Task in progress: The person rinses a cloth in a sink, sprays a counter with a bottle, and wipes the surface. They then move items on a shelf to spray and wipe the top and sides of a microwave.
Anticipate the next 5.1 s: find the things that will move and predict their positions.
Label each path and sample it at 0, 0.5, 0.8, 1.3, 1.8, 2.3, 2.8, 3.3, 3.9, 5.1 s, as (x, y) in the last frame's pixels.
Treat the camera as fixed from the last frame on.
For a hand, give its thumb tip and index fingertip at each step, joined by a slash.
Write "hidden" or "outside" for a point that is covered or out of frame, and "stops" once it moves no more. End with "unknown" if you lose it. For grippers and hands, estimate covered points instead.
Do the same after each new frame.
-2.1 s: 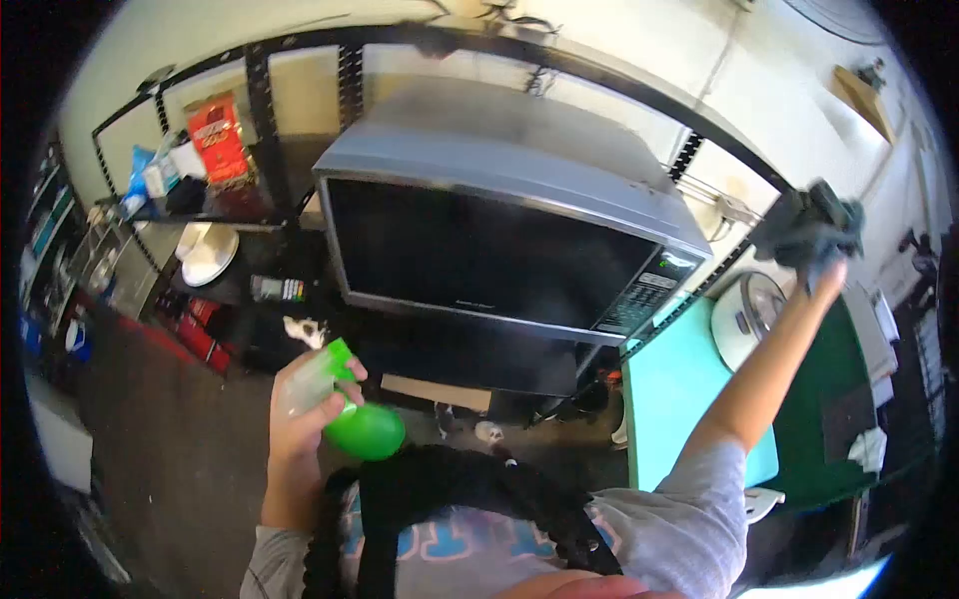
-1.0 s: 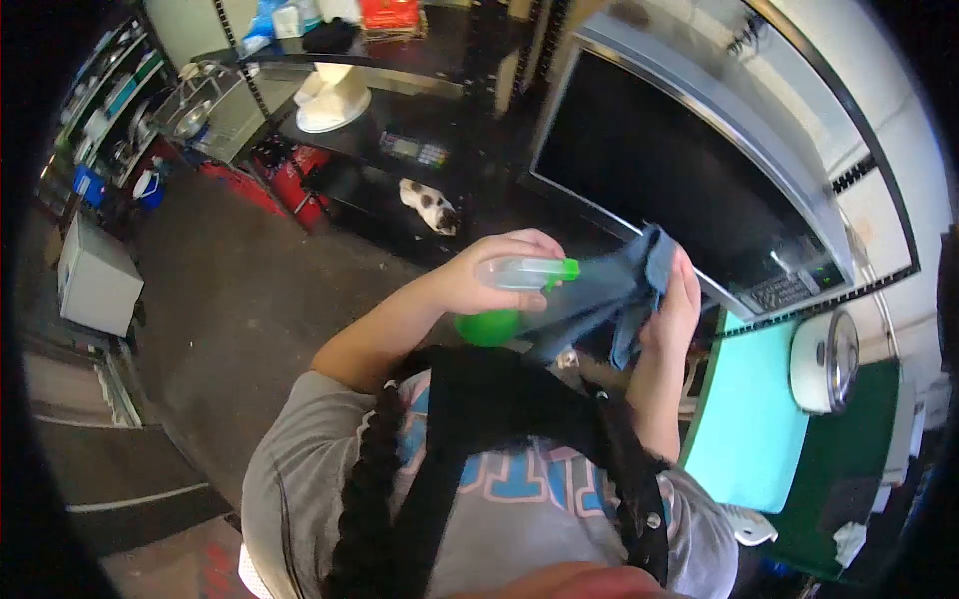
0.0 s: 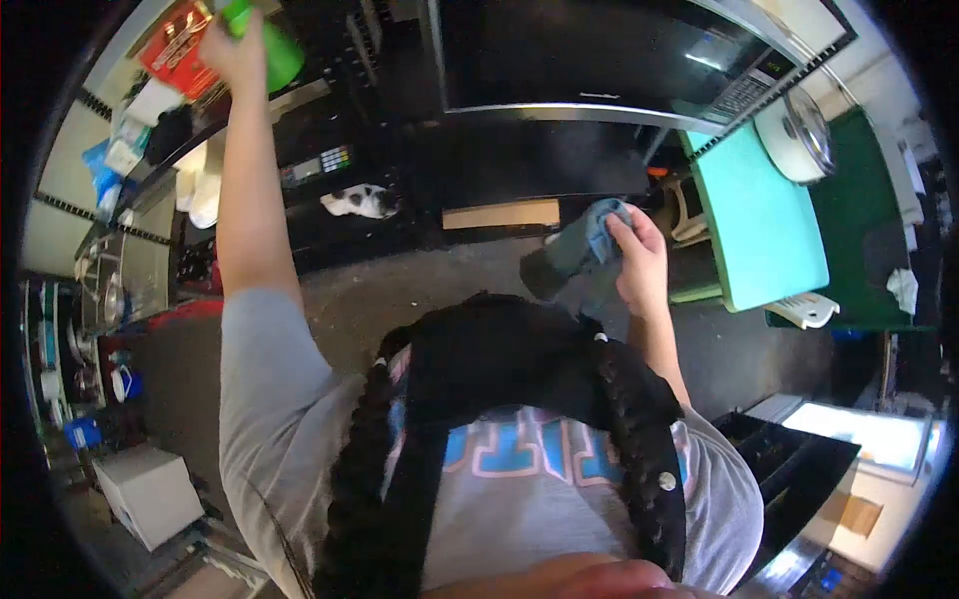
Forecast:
blue-grey cloth: (577, 252) (603, 245) (637, 244) (664, 230) (633, 258) (665, 221) (731, 227) (791, 307) (759, 249) (662, 261)
left hand: (248, 11)/(230, 10) (592, 232)/(585, 206) (618, 238)/(617, 217) (534, 200)/(550, 188) (573, 247)/(575, 223) (582, 202)/(575, 172) (636, 196)/(639, 186) (791, 234)/(803, 247) (756, 266)/(768, 224) outside
right hand: (612, 216)/(605, 203) (635, 209)/(630, 188) (671, 239)/(668, 219) (753, 199)/(735, 191) (698, 251)/(689, 243) (747, 208)/(744, 188) (813, 209)/(812, 203) (836, 231)/(825, 219) (774, 209)/(772, 205) (608, 251)/(632, 243)

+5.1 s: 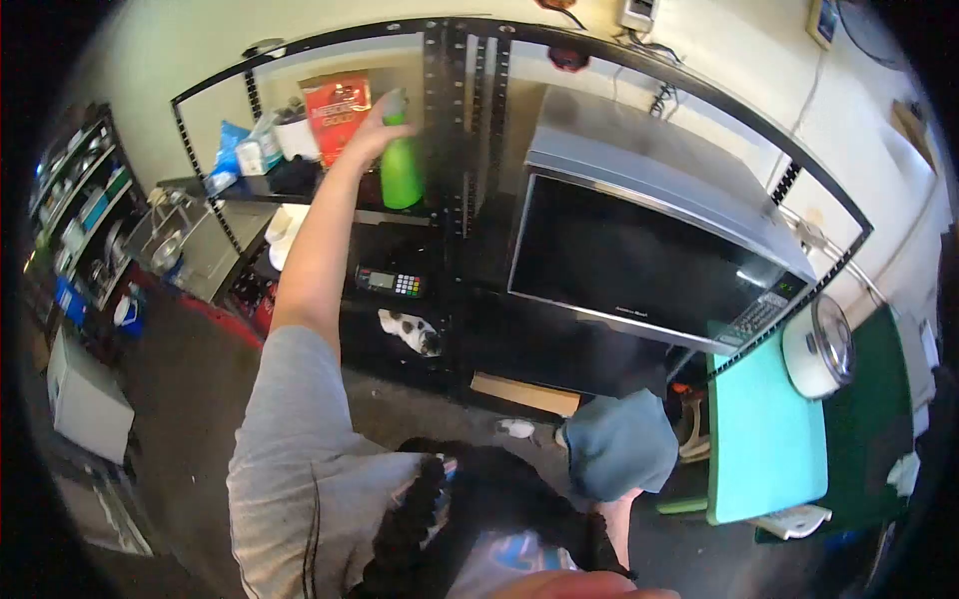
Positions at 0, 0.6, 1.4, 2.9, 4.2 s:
green spray bottle: (399, 159) (445, 220) (676, 222) (519, 321) (480, 335)
blue-grey cloth: (619, 443) (677, 454) (763, 476) (753, 235) (680, 137)
left hand: (414, 122)/(398, 90) (496, 128)/(492, 137) (743, 158)/(723, 155) (523, 315)/(519, 286) (485, 324)/(478, 309)
right hand: (580, 428)/(600, 427) (650, 432)/(665, 434) (755, 460)/(759, 456) (757, 221)/(752, 199) (675, 136)/(672, 139)

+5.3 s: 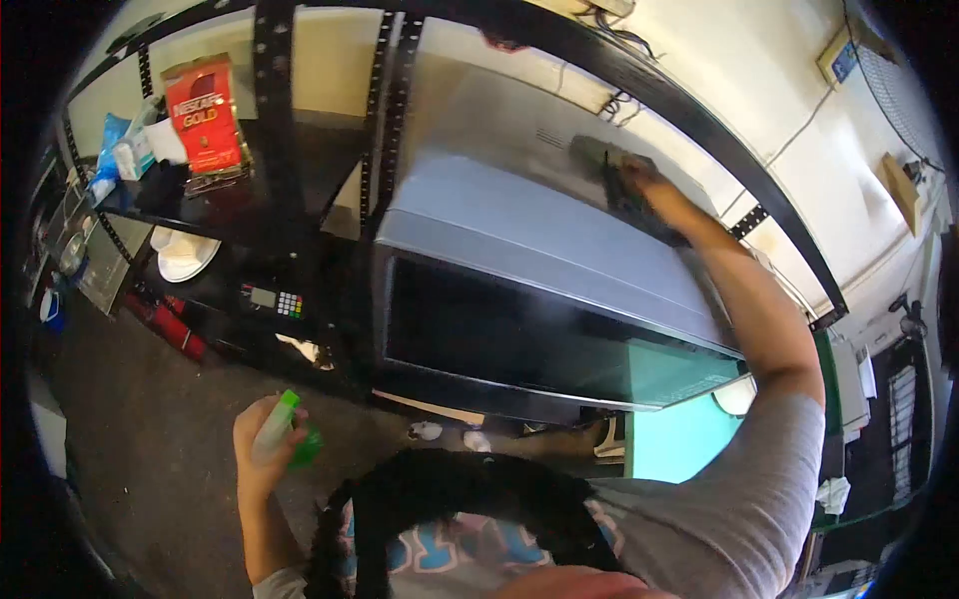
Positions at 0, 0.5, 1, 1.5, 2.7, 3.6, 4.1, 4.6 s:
green spray bottle: (289, 437) (260, 427) (237, 427) (246, 410) (439, 521) (352, 450) (370, 431) (339, 413)
blue-grey cloth: (626, 186) (434, 238) (495, 92) (383, 274) (752, 303) (439, 218) (746, 287) (444, 150)
left hand: (304, 428)/(293, 407) (276, 426)/(270, 403) (250, 425)/(242, 400) (267, 415)/(263, 393) (460, 518)/(458, 496) (375, 463)/(377, 442) (390, 438)/(393, 416) (366, 413)/(363, 384)
right hand: (616, 166)/(606, 160) (437, 222)/(410, 173) (478, 69)/(479, 70) (348, 235)/(343, 175) (782, 275)/(775, 261) (399, 216)/(404, 156) (741, 290)/(737, 275) (444, 163)/(437, 137)

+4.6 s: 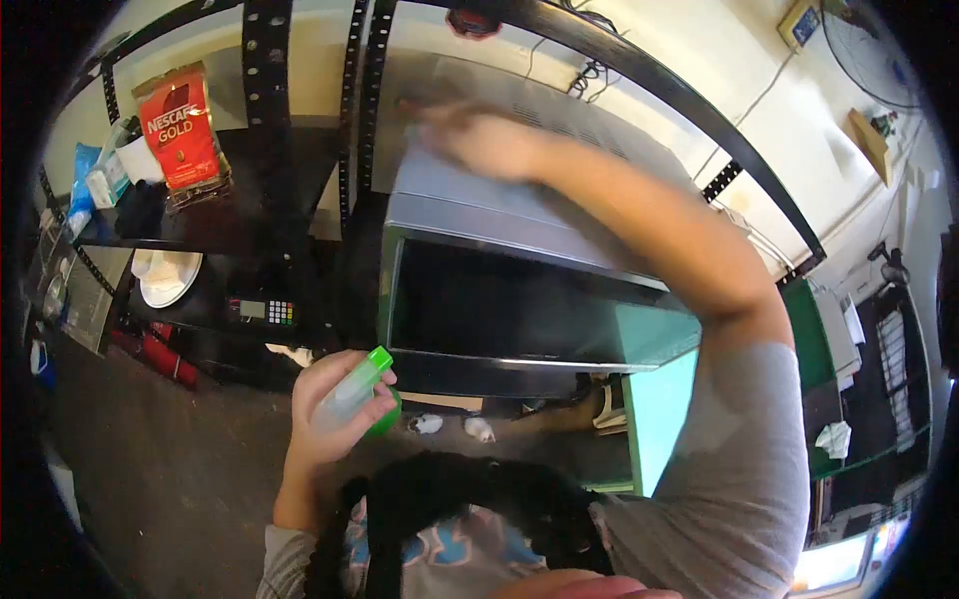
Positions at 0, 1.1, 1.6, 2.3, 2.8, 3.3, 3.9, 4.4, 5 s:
green spray bottle: (363, 401) (307, 364) (396, 401) (469, 409) (550, 388) (637, 446) (575, 556) outside outside
blue-grey cloth: (435, 132) (501, 106) (428, 163) (640, 141) (626, 128) (689, 174) (746, 271) (612, 304) (389, 228)
left hand: (390, 397)/(383, 368) (343, 371)/(335, 342) (436, 413)/(430, 382) (502, 425)/(494, 392) (577, 406)/(566, 373) (651, 447)/(635, 423) (593, 551)/(584, 524) outside outside/(488, 579)
right hand: (437, 143)/(426, 121) (489, 103)/(482, 92) (429, 162)/(400, 133) (630, 142)/(624, 136) (620, 129)/(610, 118) (684, 172)/(677, 166) (747, 278)/(740, 256) (614, 246)/(605, 210) (385, 257)/(407, 227)

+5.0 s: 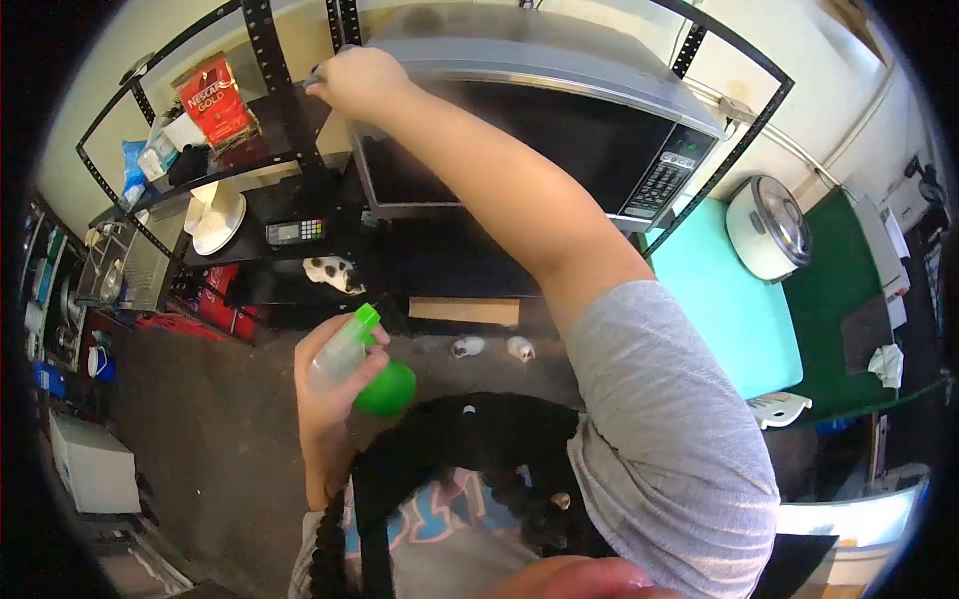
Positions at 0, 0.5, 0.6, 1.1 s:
green spray bottle: (366, 371) (551, 327) (564, 326) (396, 400)
blue-grey cloth: (322, 78) (681, 92) (695, 96) (605, 104)
left hand: (387, 357)/(373, 318) (572, 307)/(562, 272) (587, 309)/(579, 273) (424, 380)/(409, 349)
right hand: (318, 89)/(337, 79) (680, 104)/(680, 97) (699, 111)/(698, 103) (592, 71)/(606, 74)

